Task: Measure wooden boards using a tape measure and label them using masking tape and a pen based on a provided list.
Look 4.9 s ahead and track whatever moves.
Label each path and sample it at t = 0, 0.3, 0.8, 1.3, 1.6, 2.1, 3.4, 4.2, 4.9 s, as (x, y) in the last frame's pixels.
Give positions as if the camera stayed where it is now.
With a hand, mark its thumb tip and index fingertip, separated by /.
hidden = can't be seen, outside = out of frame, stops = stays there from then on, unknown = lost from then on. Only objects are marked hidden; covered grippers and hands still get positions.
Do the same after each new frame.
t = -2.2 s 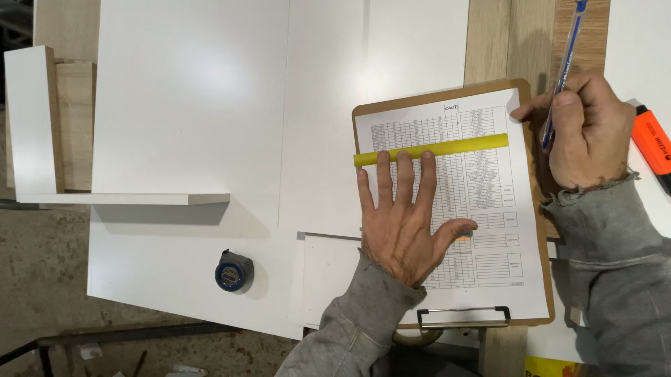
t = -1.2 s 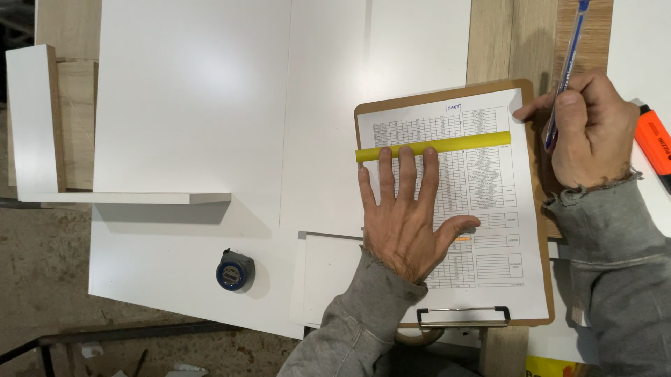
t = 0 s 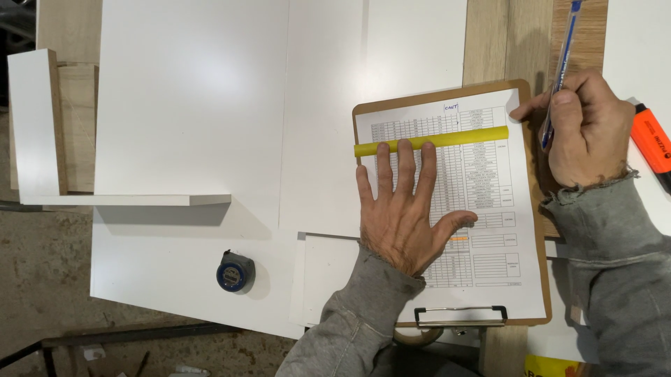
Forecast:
left hand: (474, 221)/(424, 150) (475, 220)/(424, 150) (474, 218)/(425, 149) (474, 214)/(424, 146) (475, 213)/(424, 145) (474, 214)/(425, 144) (472, 211)/(424, 141) stops

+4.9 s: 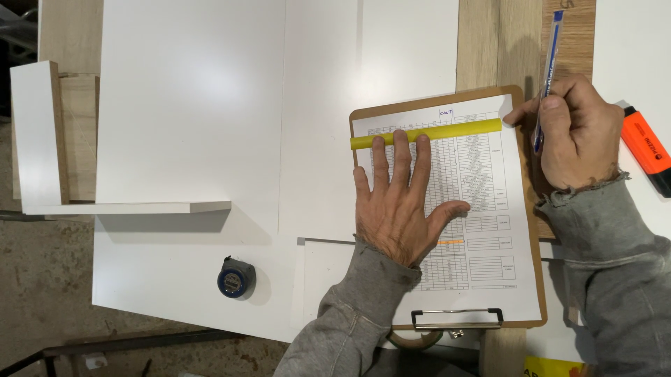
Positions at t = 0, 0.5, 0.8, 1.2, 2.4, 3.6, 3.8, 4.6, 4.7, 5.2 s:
yellow strip used as a ruler: (427, 133) (426, 133) (427, 133) (421, 144) (434, 247) (423, 217) (422, 221) (423, 223) (424, 223) (422, 213)
blue ballpoint pen: (547, 83) (546, 83) (548, 83) (543, 82) (596, 105) (496, 233) (492, 231) (490, 232) (492, 231) (493, 224)
left hand: (469, 210)/(419, 142) (468, 210)/(419, 143) (468, 208)/(420, 140) (457, 214)/(406, 151) (392, 275)/(382, 246) (356, 242)/(356, 226) (352, 242)/(356, 225) (385, 254)/(382, 233) (396, 260)/(387, 236) (396, 251)/(385, 223)
right hand: (546, 95)/(540, 114) (546, 95)/(539, 116) (550, 94)/(540, 110) (545, 96)/(536, 117) (595, 139)/(583, 137) (494, 257)/(493, 235) (494, 254)/(493, 236) (492, 256)/(496, 240) (492, 256)/(495, 241) (494, 250)/(494, 233)

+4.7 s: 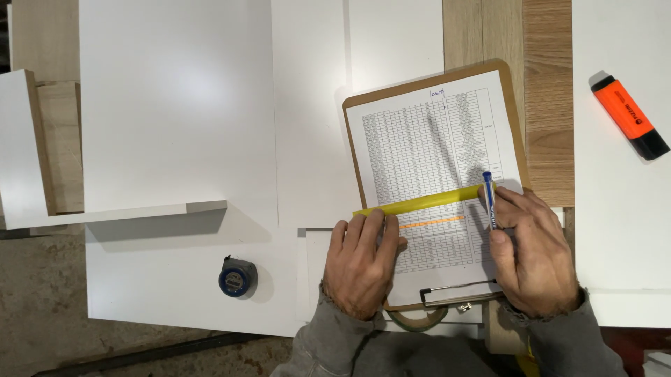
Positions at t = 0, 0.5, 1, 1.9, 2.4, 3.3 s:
yellow strip used as a ruler: (424, 203) (422, 194) (421, 191) (427, 185) stops
blue ballpoint pen: (491, 205) (491, 198) (490, 194) (544, 109) stops
blue and gray tape measure: (238, 278) (238, 278) (238, 278) (238, 278) (233, 282) outside
left hand: (400, 241)/(389, 217) (399, 232)/(386, 205) (399, 230)/(385, 203) (308, 281)/(294, 267) (254, 286)/(222, 265) (231, 359)/(260, 344)
right hand: (493, 227)/(495, 214) (494, 222)/(493, 206) (494, 217)/(490, 206) (570, 136)/(595, 138) (393, 340)/(402, 314) outside/(310, 354)

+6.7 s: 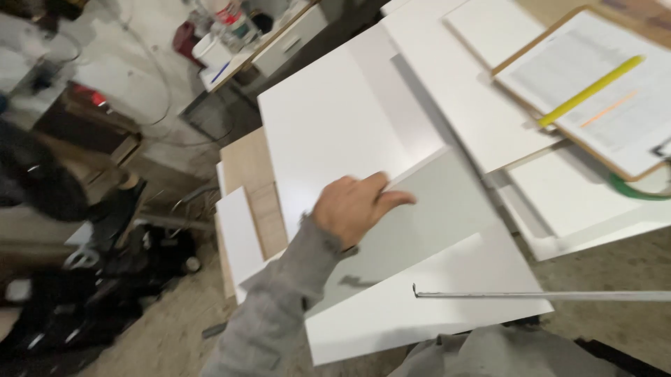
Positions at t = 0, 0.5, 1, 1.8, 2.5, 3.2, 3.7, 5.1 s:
blue and gray tape measure: hidden hidden (651, 232) outside outside (634, 279) (526, 311) (448, 220)
narrow white board: (372, 239) (442, 250) (468, 274) (505, 278) (500, 267) (403, 234) (334, 217) (352, 195)
left hand: (411, 203)/(378, 203) (501, 199)/(459, 206) (533, 209)/(495, 212) (550, 192)/(488, 219) (534, 164)/(465, 195) (453, 195)/(415, 193) (369, 181)/(348, 187) (351, 215)/(330, 226)

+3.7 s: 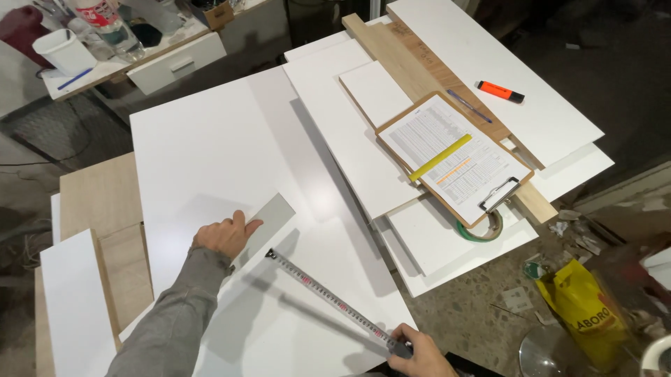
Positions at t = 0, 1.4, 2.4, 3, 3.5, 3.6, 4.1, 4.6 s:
blue ballpoint pen: (469, 106) (469, 106) (469, 106) (469, 106) (469, 106) (469, 106) (476, 96) (513, 169)
blue and gray tape measure: (403, 350) (347, 301) stops
narrow white board: (215, 267) (234, 247) (372, 262) (359, 257) (367, 240) (365, 240) (368, 261) (364, 285)
left hand: (258, 224)/(234, 230) (236, 264)/(209, 280) (350, 276)/(350, 295) (343, 277)/(342, 287) (351, 252)/(348, 260) (351, 253)/(351, 262) (354, 274)/(345, 279) (356, 302)/(341, 306)
right hand: (391, 357)/(394, 344) (409, 241)/(408, 226) (467, 149)/(458, 142) (469, 142)/(464, 133) (484, 113)/(490, 107) (483, 110)/(486, 102) (496, 104)/(500, 102) (519, 199)/(528, 173)

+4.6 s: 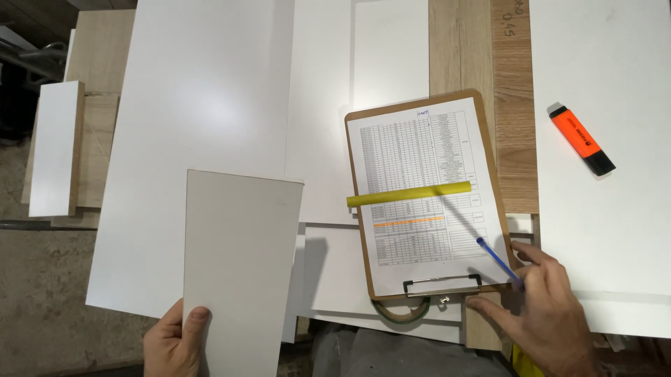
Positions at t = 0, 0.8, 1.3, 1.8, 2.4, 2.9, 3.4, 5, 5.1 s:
blue ballpoint pen: (501, 264) (534, 255) (651, 143) (604, 270) outside outside (663, 221) (521, 272) (522, 301)
narrow white board: (239, 285) (345, 321) (376, 286) (476, 265) (597, 278) (606, 274) (596, 258) (508, 196) (508, 196)
orange highlighter: (581, 139) (581, 139) (607, 163) (604, 121) stops
left hand: (202, 305)/(204, 292) (295, 337)/(299, 323) (326, 277)/(320, 295) (433, 242)/(439, 233) (572, 307)/(540, 283) (591, 312)/(554, 259) (605, 322)/(551, 274) (251, 308)/(241, 300) (289, 300)/(283, 290)
right hand: (474, 306)/(517, 282) (508, 287)/(539, 253) (608, 195)/(657, 189) (552, 301)/(527, 293) (641, 274)/(662, 286) (636, 275)/(660, 268) (598, 267)/(656, 274) (520, 320)/(500, 316) (532, 348)/(511, 338)

